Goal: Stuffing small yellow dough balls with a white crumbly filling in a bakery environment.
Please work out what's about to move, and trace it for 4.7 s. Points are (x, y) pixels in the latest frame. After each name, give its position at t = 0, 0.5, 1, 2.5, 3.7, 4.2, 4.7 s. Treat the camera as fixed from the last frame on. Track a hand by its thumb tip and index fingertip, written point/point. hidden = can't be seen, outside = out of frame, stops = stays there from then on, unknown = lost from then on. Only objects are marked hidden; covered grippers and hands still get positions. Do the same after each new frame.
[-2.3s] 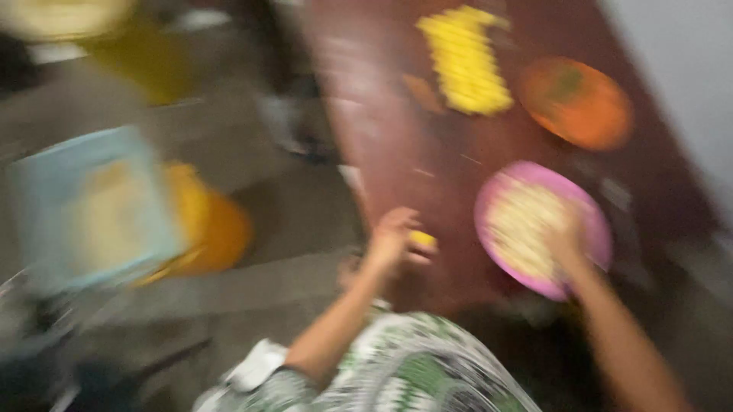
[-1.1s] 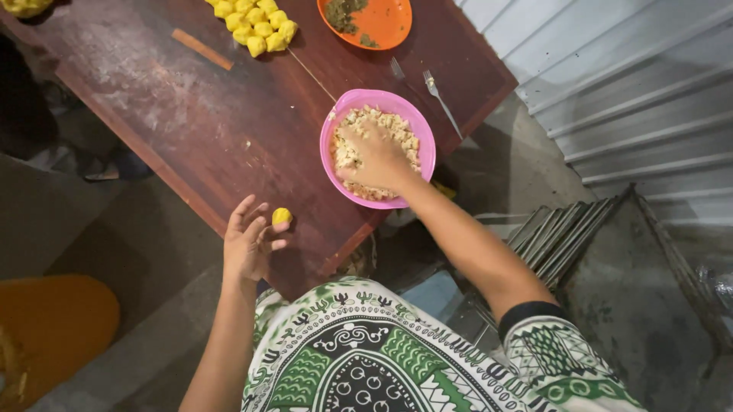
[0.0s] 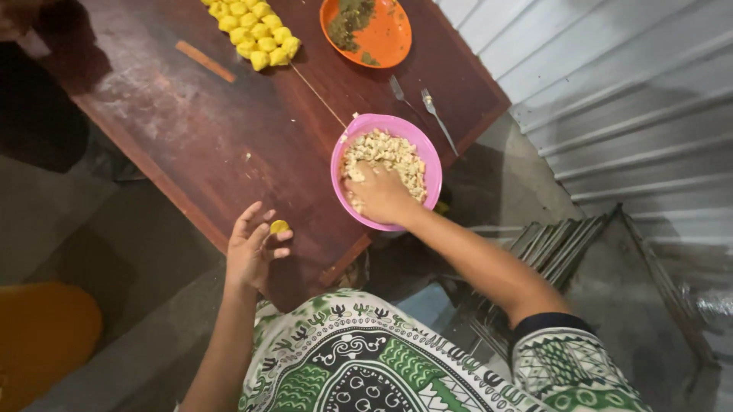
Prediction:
pink bowl of crumbly filling: (386, 172) (384, 173) (386, 172) (384, 173) (370, 169) stops
left hand: (265, 225)/(258, 204) (345, 201)/(335, 185) (352, 203)/(337, 178) (353, 201)/(336, 171) (336, 190)/(321, 163) (340, 194)/(322, 166) (341, 195)/(321, 166)
right hand: (359, 202)/(347, 186) (356, 167)/(359, 153) (388, 218)/(366, 169) (373, 154)/(369, 148) (340, 173)/(340, 147) (374, 175)/(360, 160) (375, 178)/(360, 160)

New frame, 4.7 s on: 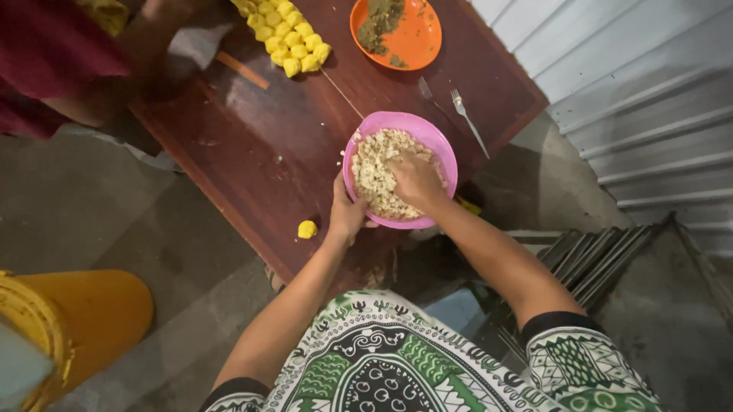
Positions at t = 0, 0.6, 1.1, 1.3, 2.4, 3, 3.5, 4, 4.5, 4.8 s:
right hand: (402, 181)/(388, 164) (395, 186)/(387, 143) (400, 186)/(387, 164) (398, 177)/(394, 159) (397, 193)/(388, 171) (395, 175)/(400, 152) (380, 200)/(369, 156) (390, 173)/(388, 160) (386, 192)/(386, 139) (384, 194)/(381, 148)

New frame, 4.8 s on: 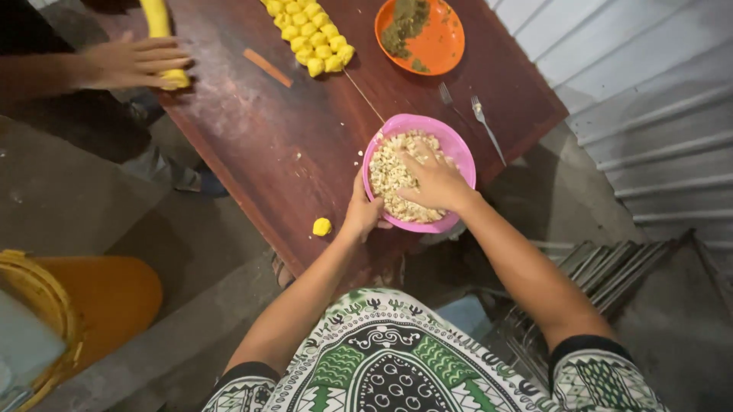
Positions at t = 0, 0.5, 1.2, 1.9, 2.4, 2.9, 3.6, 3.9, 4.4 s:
left hand: (383, 201)/(368, 165) (382, 199)/(366, 165) (370, 204)/(346, 169) unknown
right hand: (399, 197)/(398, 151) (393, 191)/(392, 166) (402, 176)/(409, 137) (389, 191)/(402, 148) (462, 127)/(465, 123) (455, 166)/(454, 152) (416, 177)/(417, 151) (420, 174)/(421, 156) (475, 185)/(482, 171)

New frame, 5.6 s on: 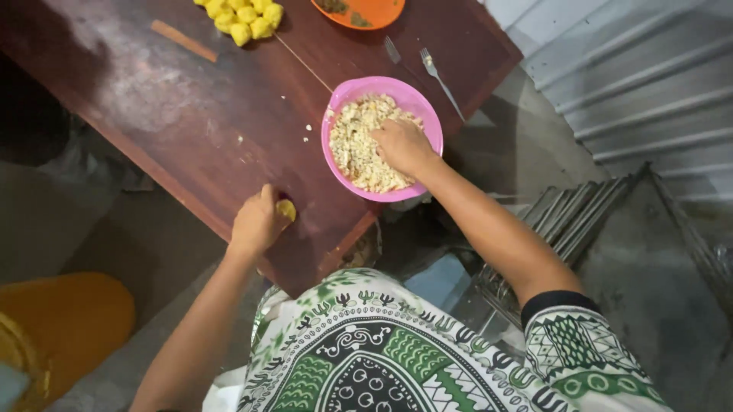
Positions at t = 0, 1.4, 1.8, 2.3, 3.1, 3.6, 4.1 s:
small yellow dough ball: (285, 211) (359, 139) (373, 141) (341, 130) (347, 135) (356, 142) (363, 148)
left hand: (286, 213)/(275, 199) (358, 144)/(355, 128) (370, 155)/(370, 130) (341, 142)/(337, 120) (347, 148)/(343, 124) (354, 156)/(355, 128) (360, 159)/(362, 131)
right hand: (379, 149)/(375, 139) (384, 147)/(381, 133) (390, 143)/(380, 130) (380, 137)/(378, 127) (360, 141)/(356, 129) (392, 137)/(386, 109) (372, 150)/(366, 138)

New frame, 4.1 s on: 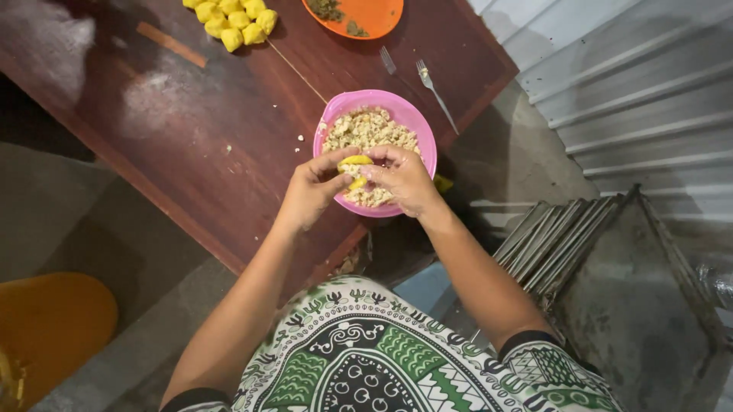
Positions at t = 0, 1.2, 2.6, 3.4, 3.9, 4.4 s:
small yellow dough ball: (355, 172) (314, 219) (301, 212) hidden hidden (212, 152)
small yellow dough ball: (231, 39) (231, 39) (231, 39) (231, 39) (235, 49) (260, 227)
left hand: (352, 180)/(355, 151) (309, 234)/(303, 201) (294, 231)/(295, 223) (233, 143)/(224, 120) (240, 68)/(237, 53) (310, 191)/(296, 159)
right hand: (365, 171)/(359, 157) (320, 234)/(316, 209) (308, 238)/(306, 233) (357, 233)/(352, 226) (386, 251)/(381, 243) (387, 239)/(381, 230)

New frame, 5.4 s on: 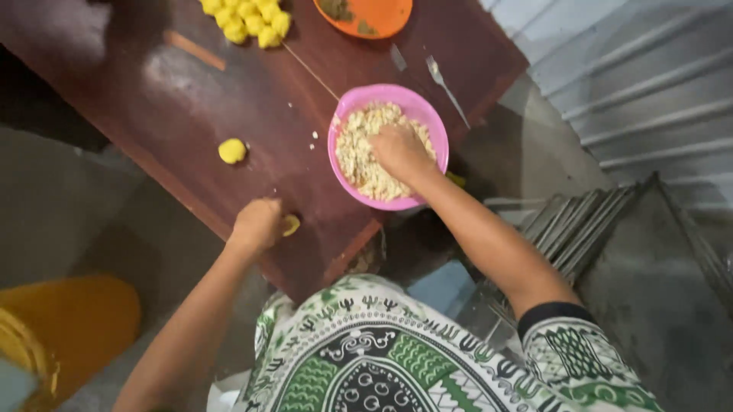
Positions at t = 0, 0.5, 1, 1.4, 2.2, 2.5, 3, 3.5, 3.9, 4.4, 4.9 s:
small yellow dough ball: (289, 224) (319, 181) (360, 152) (366, 162) (367, 158) (339, 180) (316, 226) (308, 221) (313, 221) (283, 198) (249, 189)
left hand: (285, 216)/(280, 203) (310, 175)/(316, 169) (353, 151)/(358, 140) (364, 164)/(364, 144) (365, 166)/(366, 150) (330, 189)/(328, 162) (307, 225)/(307, 214) (303, 233)/(303, 223) (306, 227)/(304, 223) (271, 209)/(277, 200) (230, 191)/(206, 161)
right hand: (374, 152)/(375, 145) (382, 143)/(377, 135) (376, 159)/(364, 135) (376, 160)/(381, 142) (372, 166)/(372, 151) (343, 200)/(340, 169) (318, 232)/(316, 213) (313, 228)/(312, 222) (318, 229)/(318, 227) (390, 223)/(383, 214) (502, 178)/(476, 155)

